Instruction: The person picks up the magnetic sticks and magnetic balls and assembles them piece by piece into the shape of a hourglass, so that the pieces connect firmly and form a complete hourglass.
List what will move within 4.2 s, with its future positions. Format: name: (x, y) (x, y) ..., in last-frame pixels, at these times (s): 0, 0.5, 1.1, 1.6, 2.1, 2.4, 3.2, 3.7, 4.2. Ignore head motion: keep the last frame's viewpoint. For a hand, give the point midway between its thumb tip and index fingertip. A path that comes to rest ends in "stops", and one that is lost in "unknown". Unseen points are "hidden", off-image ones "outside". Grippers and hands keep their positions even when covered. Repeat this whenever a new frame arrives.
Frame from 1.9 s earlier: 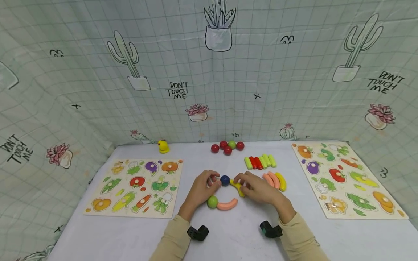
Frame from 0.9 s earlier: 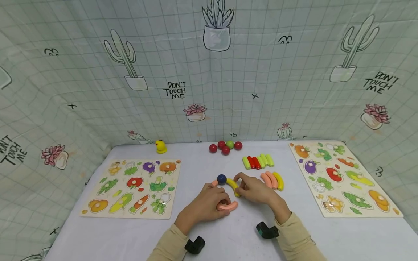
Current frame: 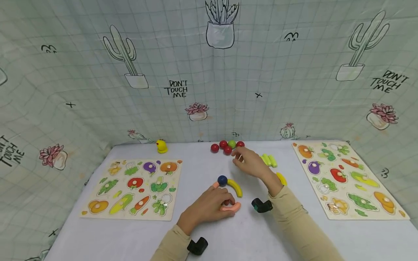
red magnetic ball: (227, 150) (227, 151) (226, 151) (226, 152) (228, 154) (229, 156) (232, 169) (238, 178) (238, 188)
right hand: (234, 159) (229, 149) (226, 149) (227, 153) (227, 154) (228, 156) (231, 169) (237, 178) (238, 187)

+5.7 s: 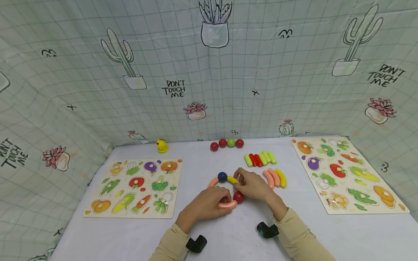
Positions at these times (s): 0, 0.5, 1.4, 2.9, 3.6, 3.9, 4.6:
short light green magnetic stick: (272, 158) (272, 158) (272, 157) (274, 157) (273, 155) (268, 158) (259, 165)
left hand: (232, 205) (236, 197) (220, 172) stops
right hand: (236, 180) (240, 175) (272, 152) (277, 155) (274, 152) (269, 155) (259, 162)

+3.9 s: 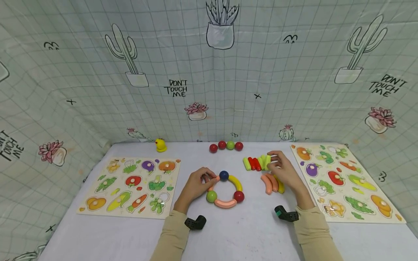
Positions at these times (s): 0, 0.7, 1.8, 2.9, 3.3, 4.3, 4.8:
green magnetic ball: (212, 196) (212, 196) (212, 196) (212, 196) (211, 197) (211, 202) (214, 206)
yellow curved magnetic stick: (236, 182) (236, 182) (236, 182) (236, 182) (235, 181) (230, 180) (228, 180)
pink curved magnetic stick: (213, 183) (213, 183) (213, 183) (213, 183) hidden hidden (208, 197)
short light green magnetic stick: (268, 162) (258, 168) (244, 182) (241, 189) (241, 189) (238, 186) (236, 182)
left hand: (218, 177) (218, 177) (218, 178) (218, 174) (227, 172) (232, 179) (233, 180)
right hand: (268, 159) (258, 165) (244, 180) (242, 185) (257, 164) (267, 162) (268, 162)

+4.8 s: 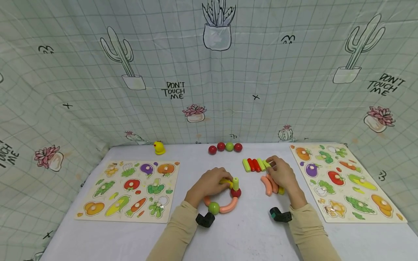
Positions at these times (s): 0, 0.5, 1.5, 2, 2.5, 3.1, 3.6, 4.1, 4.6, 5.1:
green magnetic ball: (214, 208) (219, 211) (234, 206) (235, 206) (235, 205) (237, 196) (238, 194) (238, 194) (238, 194) (237, 189)
yellow curved magnetic stick: (227, 182) (222, 182) (216, 183) (216, 182) (215, 182) (213, 180) (212, 183) stops
pink curved magnetic stick: (207, 199) (208, 204) (219, 210) (220, 210) (219, 209) (224, 204) (225, 202) (225, 202) (225, 202) (229, 200)
pink curved magnetic stick: (230, 207) (233, 203) (237, 191) (237, 191) (237, 190) (235, 182) (233, 179) (233, 179) (233, 179) (229, 177)
red magnetic ball: (235, 193) (232, 189) (227, 181) (228, 181) (225, 181) (223, 177) (222, 175) (222, 175) (222, 175) (217, 175)
short light green magnetic stick: (236, 183) (231, 180) (224, 174) (226, 173) (225, 173) (222, 169) (221, 167) (221, 167) (221, 167) (216, 168)
short light green magnetic stick: (266, 164) (269, 161) (258, 165) (254, 169) (251, 172) (247, 173) (241, 181) (239, 185) (240, 185) (239, 181)
left hand: (232, 182) (229, 182) (228, 177) (229, 178) (222, 179) (219, 177) (218, 175) (218, 175) (218, 175) (216, 172)
right hand: (268, 163) (271, 158) (257, 163) (253, 166) (250, 169) (246, 171) (242, 180) (241, 184) (239, 189) (241, 188)

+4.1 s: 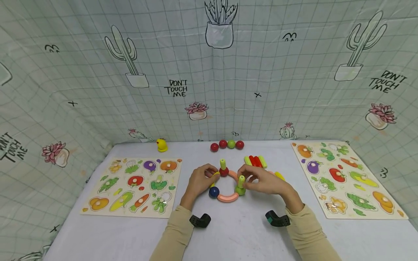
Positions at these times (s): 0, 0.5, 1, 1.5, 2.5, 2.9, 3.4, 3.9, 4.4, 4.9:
blue magnetic ball: (214, 192) (214, 192) (215, 194) (222, 195) (229, 193) (233, 192) (235, 192) (242, 191) stops
green magnetic ball: (240, 191) (239, 190) (239, 186) (240, 180) (239, 173) (237, 170) (235, 170) (230, 171) stops
yellow curved magnetic stick: (214, 180) (214, 180) (212, 182) (214, 187) (217, 188) (219, 190) (221, 192) (228, 197) stops
pink curved magnetic stick: (227, 199) (227, 199) (230, 197) (235, 193) (241, 187) (241, 182) (241, 181) (241, 178) stops
pink curved magnetic stick: (234, 176) (234, 176) (231, 173) (229, 171) (227, 168) (224, 168) (223, 169) (221, 173) stops
red magnetic ball: (224, 172) (224, 172) (219, 172) (217, 173) (215, 174) (214, 176) (213, 180) (215, 190) stops
short light green magnetic stick: (223, 164) (223, 164) (218, 165) (216, 165) (215, 167) (213, 169) (213, 172) (216, 182) stops
short light green magnetic stick: (241, 182) (241, 182) (240, 178) (241, 172) (239, 165) (237, 162) (235, 162) (230, 163) stops
left hand: (220, 172) (220, 172) (218, 169) (218, 170) (218, 171) (217, 173) (216, 179) (213, 183) (215, 177) (219, 171)
right hand: (242, 181) (241, 186) (243, 185) (243, 179) (245, 182) (245, 183) (244, 181) (244, 178) (251, 168) (262, 158)

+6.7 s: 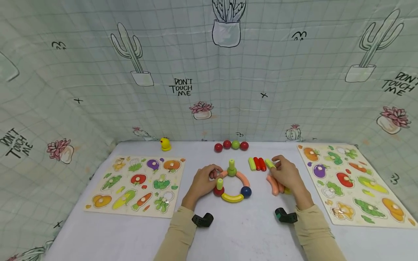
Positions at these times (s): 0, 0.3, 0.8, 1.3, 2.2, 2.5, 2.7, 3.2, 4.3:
short light green magnetic stick: (270, 164) (269, 163) (267, 162) (263, 166) (253, 178) (250, 180) (249, 182) stops
right hand: (272, 164) (271, 162) (270, 160) (264, 164) (253, 178) (251, 180) (249, 182) (249, 185) (253, 172)

